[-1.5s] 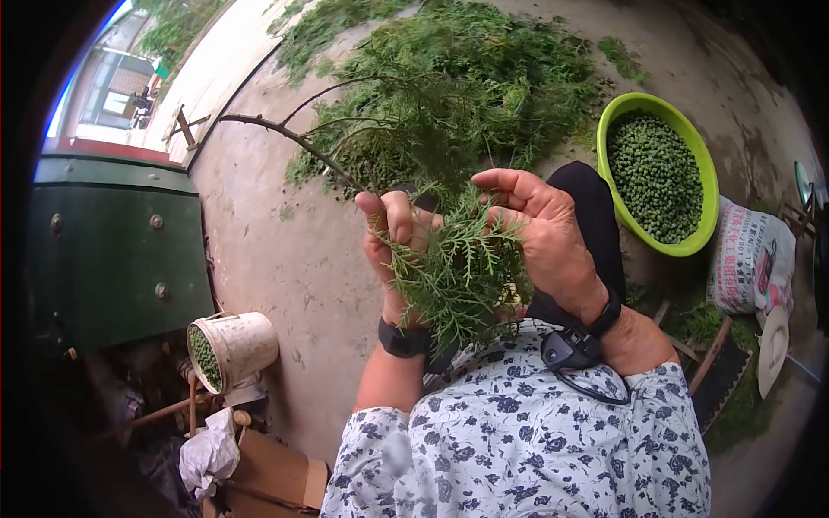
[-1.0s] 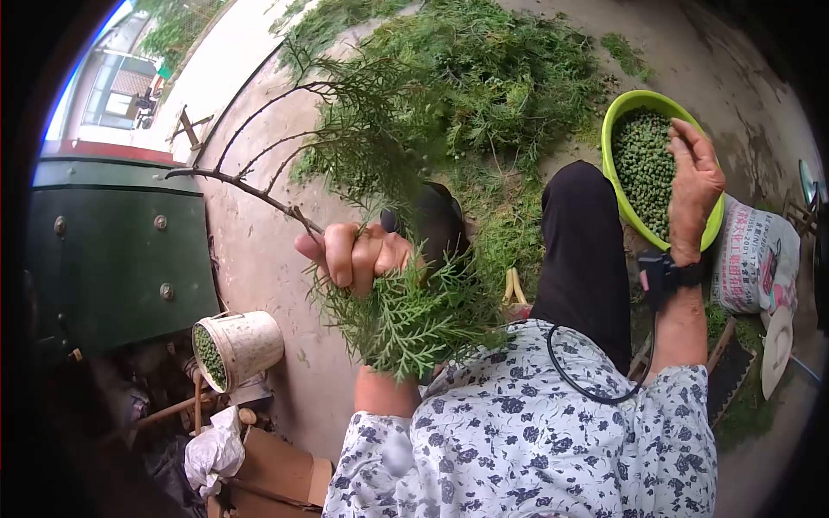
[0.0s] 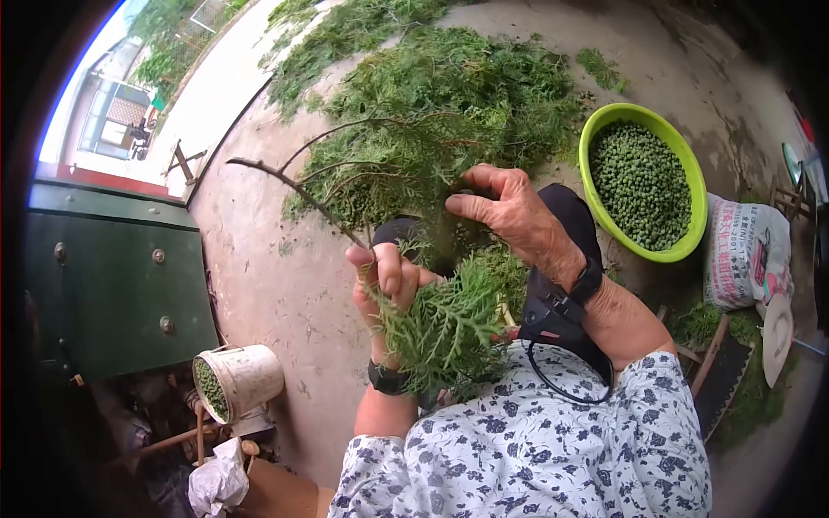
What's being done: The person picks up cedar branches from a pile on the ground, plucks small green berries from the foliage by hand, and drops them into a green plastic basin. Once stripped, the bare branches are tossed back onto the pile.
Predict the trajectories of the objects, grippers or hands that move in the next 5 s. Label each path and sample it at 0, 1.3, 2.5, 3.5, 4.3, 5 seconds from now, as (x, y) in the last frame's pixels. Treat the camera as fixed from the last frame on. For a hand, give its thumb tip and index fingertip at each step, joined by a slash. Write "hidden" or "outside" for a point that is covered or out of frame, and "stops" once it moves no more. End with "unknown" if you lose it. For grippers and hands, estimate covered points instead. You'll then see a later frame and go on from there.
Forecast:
cedar branch with dark forked stem: (395, 227) (406, 212) (408, 254) (424, 268) (407, 259) (413, 254)
small handful of green berries: hidden hidden hidden (483, 230) (569, 199) (618, 182)
left hand: (345, 250)/(387, 280) (431, 183)/(439, 189) (381, 247)/(403, 251) (382, 243)/(399, 234) (364, 224)/(380, 215) (375, 223)/(389, 215)
right hand: (450, 205)/(451, 189) (462, 239)/(467, 239) (504, 184)/(495, 184) (494, 214)/(489, 233) (462, 240)/(451, 236) (621, 162)/(612, 158)

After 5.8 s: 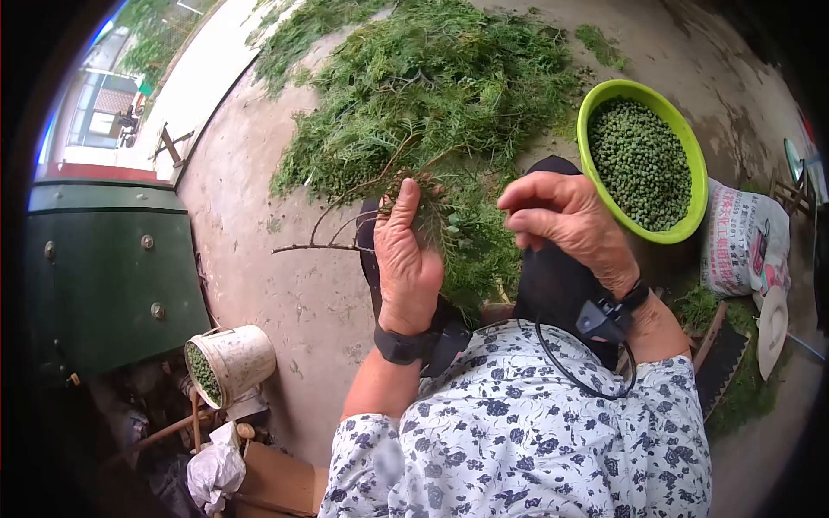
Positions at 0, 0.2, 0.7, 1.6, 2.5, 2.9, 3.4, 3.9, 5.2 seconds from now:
cedar branch with dark forked stem: (408, 207) (410, 212) (425, 208) (436, 208) (435, 208) (407, 204) (424, 191) (424, 192) (430, 194)
small handful of green berries: hidden (463, 222) (472, 208) (490, 209) (595, 166) (622, 156) hidden hidden hidden
left hand: (411, 184)/(416, 183) (414, 184)/(421, 178) (457, 198)/(447, 181) (480, 206)/(487, 204) (466, 196)/(467, 200) (409, 179)/(427, 176) (419, 162)/(443, 161) (469, 194)/(468, 183) (487, 200)/(476, 186)
right hand: (514, 219)/(506, 211) (470, 236)/(475, 214) (468, 218)/(477, 201) (492, 210)/(487, 205) (494, 211)/(494, 202) (630, 140)/(619, 133) (562, 176)/(552, 161) (508, 194)/(500, 175) (502, 209)/(501, 192)

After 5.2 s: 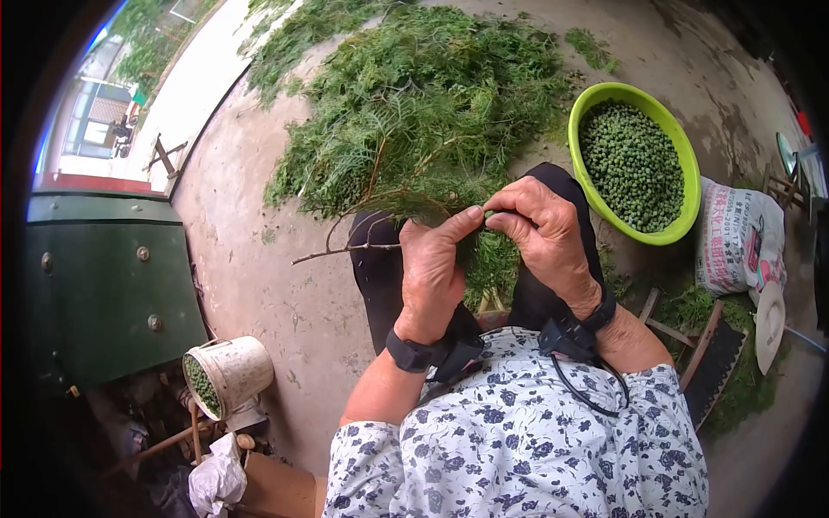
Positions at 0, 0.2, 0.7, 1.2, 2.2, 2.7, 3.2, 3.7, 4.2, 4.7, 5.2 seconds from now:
cedar branch with dark forked stem: (421, 207) (421, 207) (420, 206) (417, 207) (387, 161) (407, 40) (421, 157) hidden hidden hidden hidden
cedar branch with thin pale stem: hidden hidden hidden hidden hidden hidden hidden (361, 173) (330, 171) (414, 144) (463, 152)
small handful of green berries: (488, 216) (505, 202) hidden hidden hidden hidden hidden hidden hidden hidden hidden
left hand: (478, 212)/(467, 197) (471, 206)/(460, 192) (470, 207)/(457, 191) (473, 211)/(459, 194) (409, 171)/(410, 142) (418, 31)/(424, 31) (467, 165)/(463, 171) (346, 218)/(342, 191) (333, 236)/(312, 211) (365, 238)/(351, 216) (398, 245)/(394, 225)
right hand: (492, 220)/(491, 204) (511, 203)/(505, 196) (492, 218)/(493, 212) (493, 228)/(493, 221) (599, 128)/(595, 112) (542, 21)/(539, 11) (456, 216)/(443, 198) (457, 211)/(453, 213) (450, 243)/(430, 227) (495, 150)/(487, 136) (504, 127)/(501, 134)

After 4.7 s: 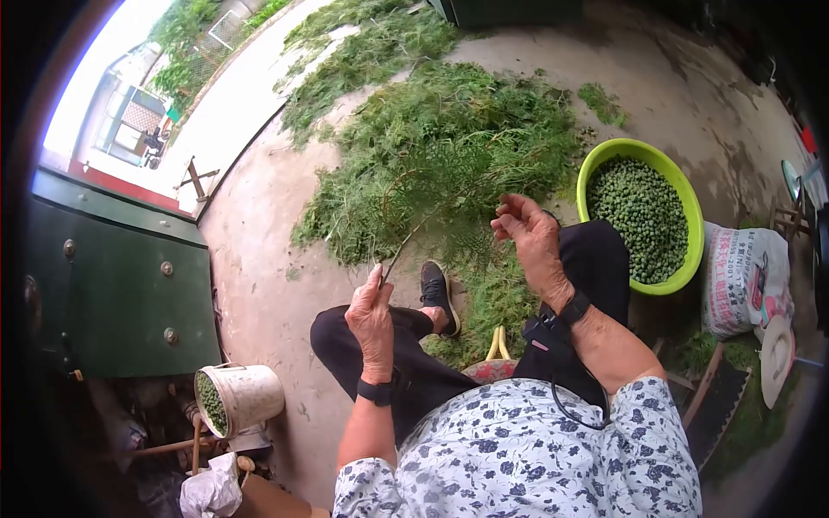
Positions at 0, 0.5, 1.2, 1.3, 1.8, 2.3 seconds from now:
cedar branch with thin pale stem: (434, 207) (475, 216) (442, 212) (434, 208) (432, 212) (410, 170)
left hand: (387, 286)/(376, 266) (416, 295)/(413, 277) (433, 298)/(441, 296) (429, 298)/(439, 297) (438, 260)/(445, 256) (461, 215)/(471, 207)
right hand: (502, 216)/(496, 203) (510, 196)/(507, 201) (517, 194)/(509, 185) (517, 195)/(509, 187) (470, 280)/(466, 284) (481, 234)/(476, 239)

